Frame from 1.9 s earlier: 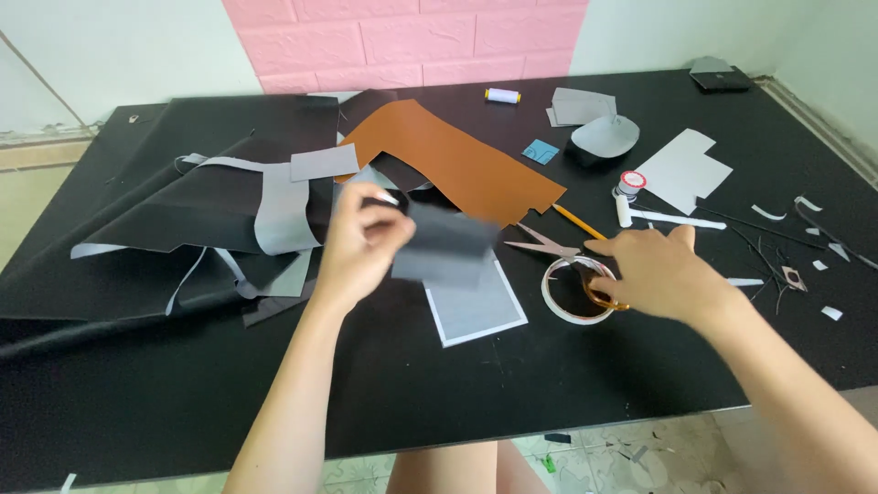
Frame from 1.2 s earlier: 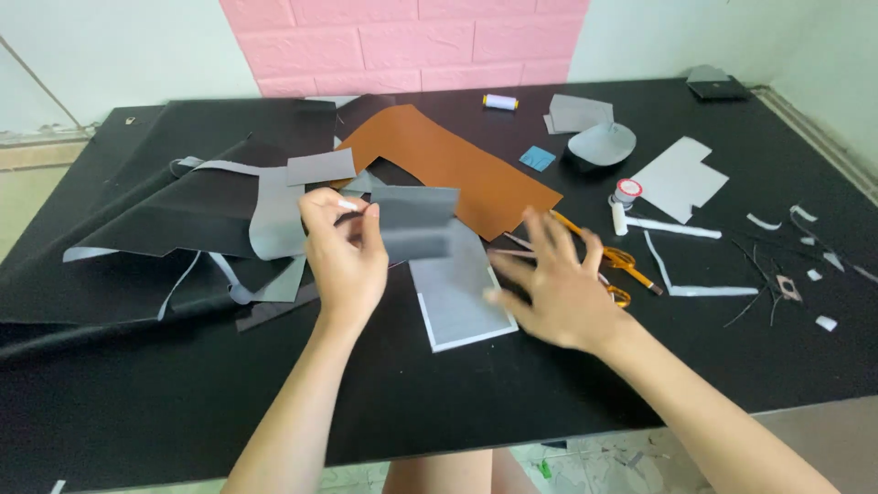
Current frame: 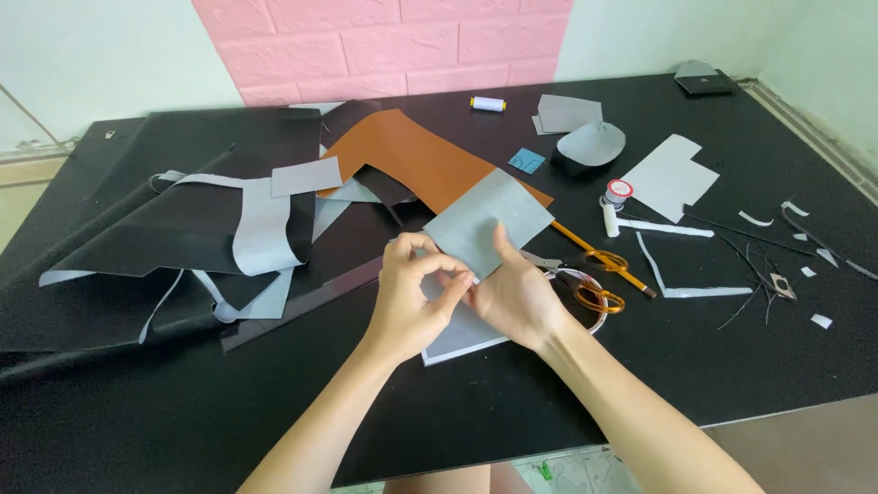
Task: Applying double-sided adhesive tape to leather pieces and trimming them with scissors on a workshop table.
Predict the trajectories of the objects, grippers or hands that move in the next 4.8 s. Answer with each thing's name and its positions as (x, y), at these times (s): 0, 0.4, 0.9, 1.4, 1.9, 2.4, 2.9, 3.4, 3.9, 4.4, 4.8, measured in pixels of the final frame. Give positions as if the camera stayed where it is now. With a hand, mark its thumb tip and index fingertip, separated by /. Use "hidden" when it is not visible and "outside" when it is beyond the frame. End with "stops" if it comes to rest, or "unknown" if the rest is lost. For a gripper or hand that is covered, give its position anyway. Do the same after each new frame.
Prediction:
small leather piece, black with grey back: (488, 222) (484, 225) (491, 225) (484, 224) (472, 230) (502, 230) (501, 253) (514, 247) (521, 241) stops
long grey-backed leather piece with taped edges: (462, 332) (462, 332) (462, 332) (462, 332) (462, 332) (456, 307) (454, 333) (434, 332) (438, 310) (458, 244) (473, 208)
left hand: (471, 277)/(465, 276) (469, 278)/(464, 280) (469, 278)/(468, 280) (474, 274)/(456, 256) (446, 250)/(446, 282) (442, 306)/(404, 258) (480, 316)/(470, 237) (447, 298)/(433, 269) (431, 270)/(412, 224) (461, 277)/(456, 252) (457, 256)/(430, 255)
right hand: (492, 213)/(473, 228) (494, 219)/(464, 236) (497, 218)/(449, 237) (499, 218)/(443, 240) (485, 217)/(441, 227) (474, 221)/(516, 200) (478, 216)/(503, 210) (497, 247)/(540, 211) (454, 272)/(449, 278) (483, 241)/(481, 242) (470, 251)/(483, 259)

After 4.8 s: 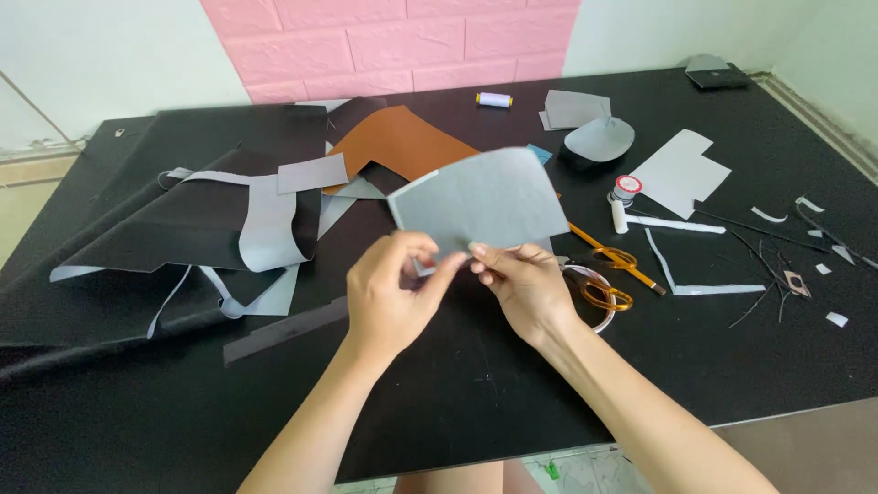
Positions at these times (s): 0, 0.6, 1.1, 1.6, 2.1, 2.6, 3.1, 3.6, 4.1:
long grey-backed leather piece with taped edges: (477, 206) (500, 205) (502, 211) (504, 217) (472, 200) (461, 208) (456, 221) (444, 228) (460, 217)
left hand: (461, 255)/(434, 254) (447, 253)/(449, 238) (445, 261)/(448, 250) (454, 265)/(452, 257) (453, 261)/(430, 233) (462, 265)/(434, 236) (451, 249)/(424, 230) stops
right hand: (474, 250)/(487, 257) (466, 255)/(463, 246) (461, 254)/(460, 238) (465, 261)/(459, 239) (472, 270)/(461, 253) (464, 271)/(459, 252) stops

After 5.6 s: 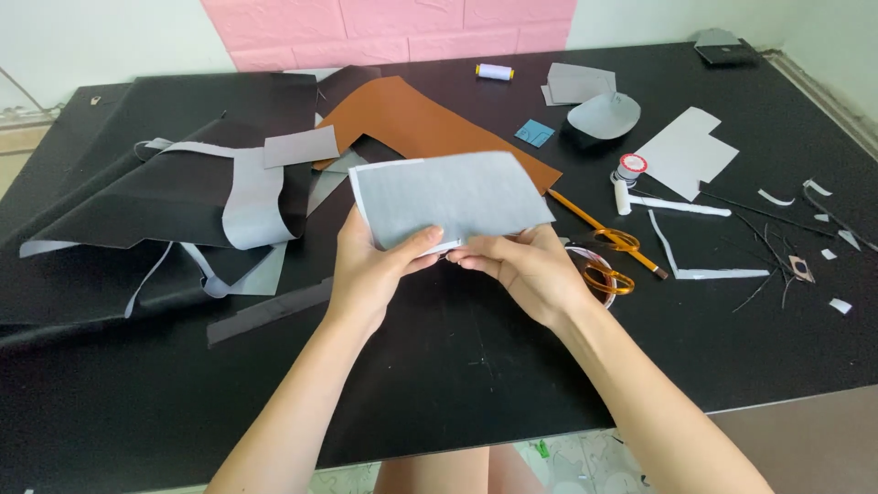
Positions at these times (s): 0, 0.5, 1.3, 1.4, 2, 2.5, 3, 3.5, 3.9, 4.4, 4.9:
long grey-backed leather piece with taped edges: (450, 200) (446, 210) (467, 202) (468, 203) (456, 197) (453, 197) (458, 187) (484, 165) (459, 201) (429, 218) (430, 220)
white tape backing strip: hidden hidden hidden hidden hidden hidden (438, 227) (435, 271) (451, 295) stops
left hand: (444, 223)/(408, 201) (443, 223)/(405, 202) (461, 244)/(460, 242) (448, 240)/(453, 238) (441, 249)/(413, 222) (440, 247)/(411, 219) (423, 239)/(390, 212) (404, 275)/(392, 245) (403, 234)/(431, 202) (428, 218)/(420, 210) (433, 220)/(423, 205)
right hand: (463, 248)/(463, 237) (460, 249)/(461, 241) (459, 246)/(463, 235) (456, 243)/(457, 240) (450, 243)/(449, 243) (456, 242)/(449, 242) (487, 216)/(480, 210) (540, 186)/(528, 178) (522, 198)/(510, 195) (492, 210)/(483, 214) (499, 194)/(480, 223)

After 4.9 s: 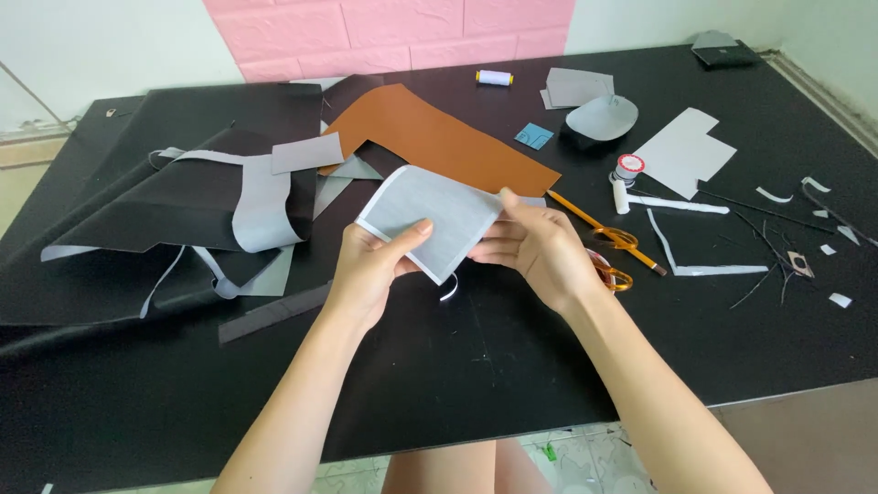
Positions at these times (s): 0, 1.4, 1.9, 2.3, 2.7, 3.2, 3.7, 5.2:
long grey-backed leather piece with taped edges: (431, 220) (435, 218) (429, 219) (428, 219) (427, 219) (428, 220) (426, 224) (489, 222)
left hand: (434, 219)/(424, 206) (444, 228)/(431, 217) (435, 225)/(424, 212) (438, 225)/(424, 214) (435, 223)/(424, 212) (437, 223)/(425, 213) (441, 226)/(420, 210) (466, 256)/(458, 247)
right hand: (497, 193)/(479, 221) (469, 244)/(455, 224) (469, 248)/(452, 232) (465, 256)/(452, 231) (468, 253)/(451, 230) (463, 256)/(451, 229) (471, 222)/(465, 236) (472, 230)/(494, 210)

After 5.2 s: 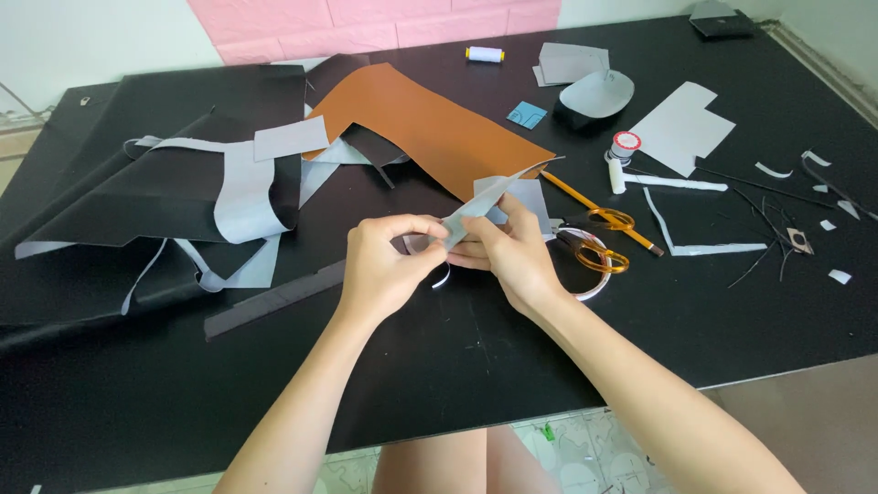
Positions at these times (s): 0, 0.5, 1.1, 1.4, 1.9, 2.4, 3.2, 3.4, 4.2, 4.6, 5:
left hand: (455, 242)/(447, 233) (450, 243)/(445, 225) (453, 242)/(445, 222) (446, 238)/(457, 227) (442, 252)/(457, 241) (447, 256)/(457, 243) (445, 249)/(441, 248) (437, 244)/(440, 245) (440, 245)/(442, 240) (448, 245)/(449, 238) (443, 237)/(439, 239)
right hand: (461, 215)/(484, 193) (463, 216)/(486, 190) (462, 215)/(486, 188) (462, 210)/(492, 184) (466, 214)/(489, 190) (463, 213)/(479, 192) (464, 211)/(481, 192) (469, 209)/(482, 188) (476, 206)/(494, 177) (475, 201)/(491, 167) (476, 200)/(496, 164)

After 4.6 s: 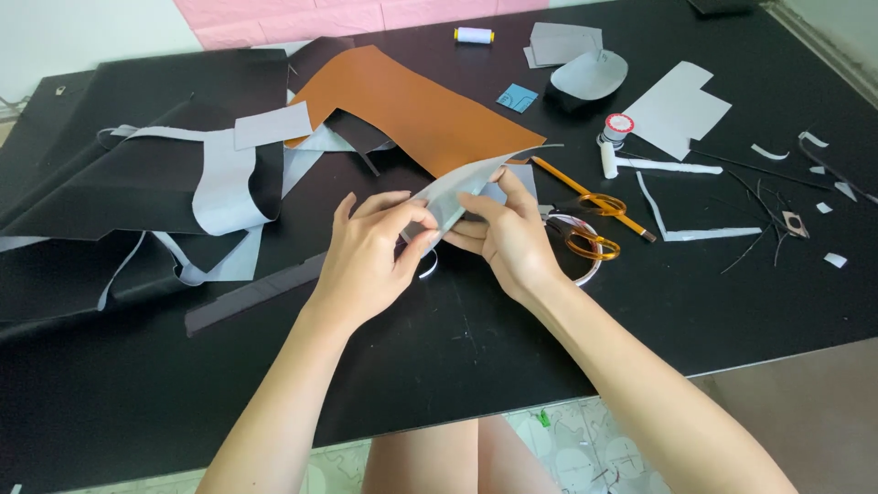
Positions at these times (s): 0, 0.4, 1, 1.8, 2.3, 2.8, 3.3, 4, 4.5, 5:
long grey-backed leather piece with taped edges: (460, 188) (449, 188) (439, 170) (458, 172) (436, 178) (441, 174) (457, 172) (464, 180) (454, 180) (447, 177)
left hand: (434, 234)/(436, 227) (429, 226)/(424, 229) (416, 212)/(410, 220) (444, 252)/(444, 255) (413, 204)/(414, 208) (411, 195)/(415, 207) (416, 202)/(413, 206) (423, 218)/(424, 208) (417, 207)/(425, 200) (411, 201)/(399, 181)
right hand: (460, 188)/(478, 153) (460, 187)/(482, 149) (470, 180)/(482, 144) (498, 169)/(513, 133) (480, 163)/(474, 179) (435, 213)/(420, 210) (444, 198)/(425, 205) (431, 214)/(417, 222) (431, 214)/(414, 218) (432, 222)/(411, 209)

